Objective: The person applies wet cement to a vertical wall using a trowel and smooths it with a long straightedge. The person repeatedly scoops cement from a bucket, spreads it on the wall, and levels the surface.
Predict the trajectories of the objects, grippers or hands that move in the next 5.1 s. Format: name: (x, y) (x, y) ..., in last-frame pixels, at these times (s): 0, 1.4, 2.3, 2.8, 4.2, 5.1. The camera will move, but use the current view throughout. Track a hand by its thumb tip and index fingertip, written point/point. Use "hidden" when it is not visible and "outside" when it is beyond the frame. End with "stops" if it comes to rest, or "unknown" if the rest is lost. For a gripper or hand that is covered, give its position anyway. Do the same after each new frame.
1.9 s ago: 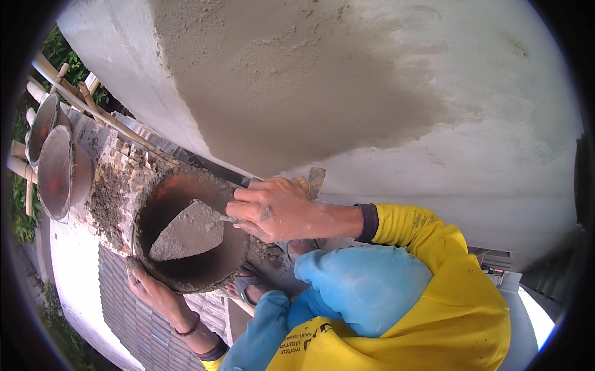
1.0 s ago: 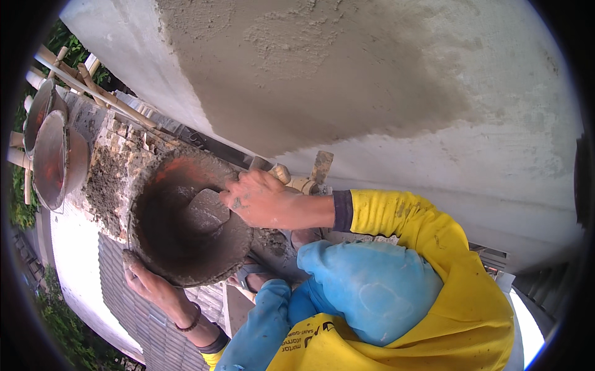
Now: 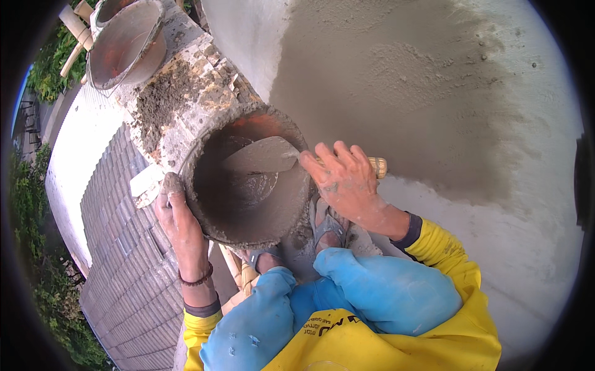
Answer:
mortar-coated orange bucket: (246, 176) (155, 126) stops
wooden-handled pointed trowel: (290, 156) (178, 114) stops
long aluminum straightedge: hidden (394, 299) (403, 281) (375, 167) hidden (518, 15)
left hand: (170, 185)/(180, 177) (98, 170)/(113, 159) (133, 211)/(148, 198) (367, 180)/(360, 173) unknown
right hand: (322, 172)/(311, 155) (420, 269)/(431, 260) (386, 288)/(408, 272) (364, 237)/(398, 189) unknown

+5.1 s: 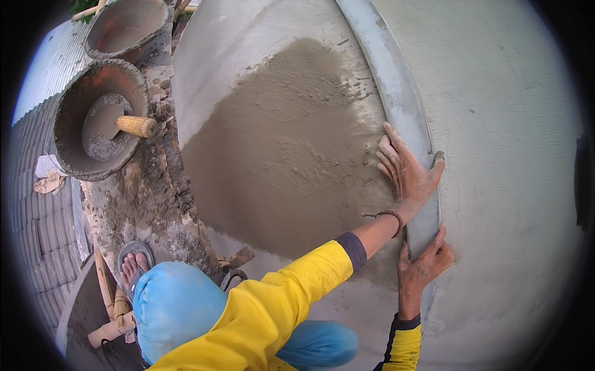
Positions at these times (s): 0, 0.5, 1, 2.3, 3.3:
long aluminum straightedge: (409, 130) (363, 123) (383, 134) (330, 153) (311, 158)
left hand: (435, 156)/(381, 124) (388, 129)/(336, 108) (408, 177)/(360, 148) (346, 142)/(302, 127) (324, 171)/(289, 150)
right hand: (409, 245)/(445, 224) (380, 223)/(410, 194) (381, 248)/(416, 234) (404, 213)/(436, 196) (438, 212)/(468, 202)

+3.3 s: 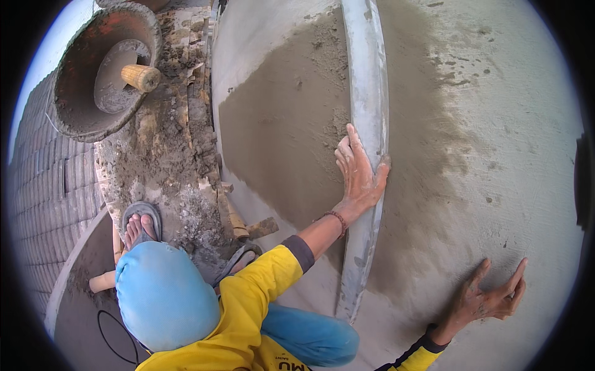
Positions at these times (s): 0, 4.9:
long aluminum straightedge: (370, 144) (308, 131)
left hand: (381, 159)/(344, 124) (314, 122)/(287, 111)

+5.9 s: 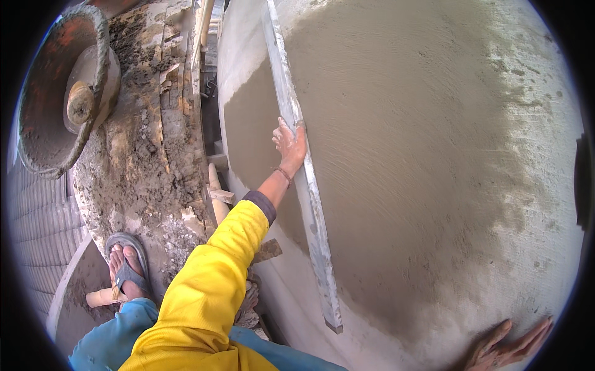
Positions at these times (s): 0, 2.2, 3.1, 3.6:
long aluminum straightedge: (297, 139) (330, 149) (397, 146) (364, 147)
left hand: (305, 124)/(278, 118) (343, 157)/(305, 131) (412, 172)/(363, 135) (380, 153)/(335, 126)

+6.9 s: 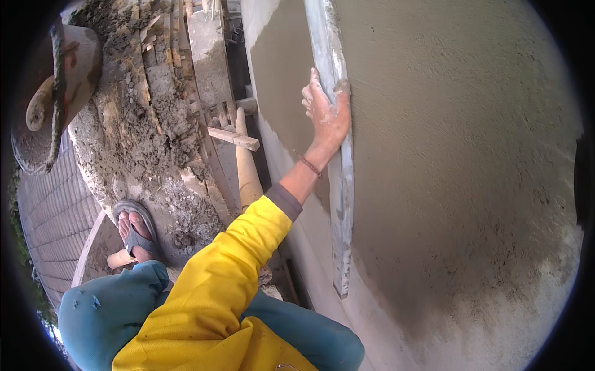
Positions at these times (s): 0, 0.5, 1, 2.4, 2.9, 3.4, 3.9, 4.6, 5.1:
long aluminum straightedge: (337, 107) (302, 107) (404, 141) hidden (510, 341) (261, 203) (160, 113) hidden hidden
left hand: (343, 89)/(308, 70) (302, 70)/(285, 62) (423, 136)/(370, 93) unknown

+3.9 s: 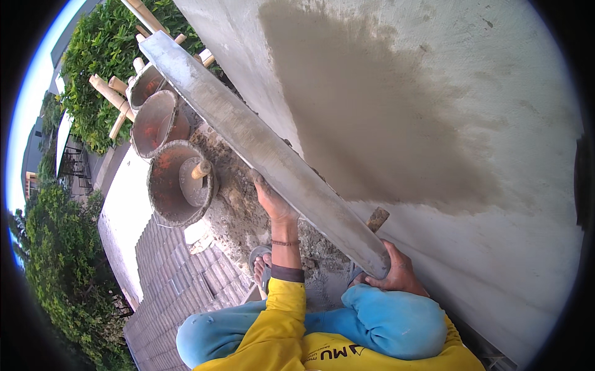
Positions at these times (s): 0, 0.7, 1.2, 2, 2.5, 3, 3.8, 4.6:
wooden-handled pointed trowel: (197, 173) (197, 173) (197, 173) (185, 170) (200, 163) (212, 246) (196, 234) (179, 179)
long aluminum straightedge: (265, 156) (201, 131) (161, 192) (150, 231) (151, 240) (164, 235) (166, 241) (167, 222)
left hand: (251, 172)/(263, 154) (190, 130)/(195, 133) (147, 178)/(161, 188) (151, 249)/(166, 250) (159, 264)/(176, 265) (171, 266)/(186, 261) (189, 296)/(202, 298) (219, 320)/(226, 317)
right hand: (369, 278)/(380, 238) (298, 226)/(308, 175) (202, 244)/(189, 191) (196, 166)/(189, 158) (224, 165)/(218, 163) (233, 248)/(226, 241) (213, 260)/(209, 245) (187, 219)/(188, 202)

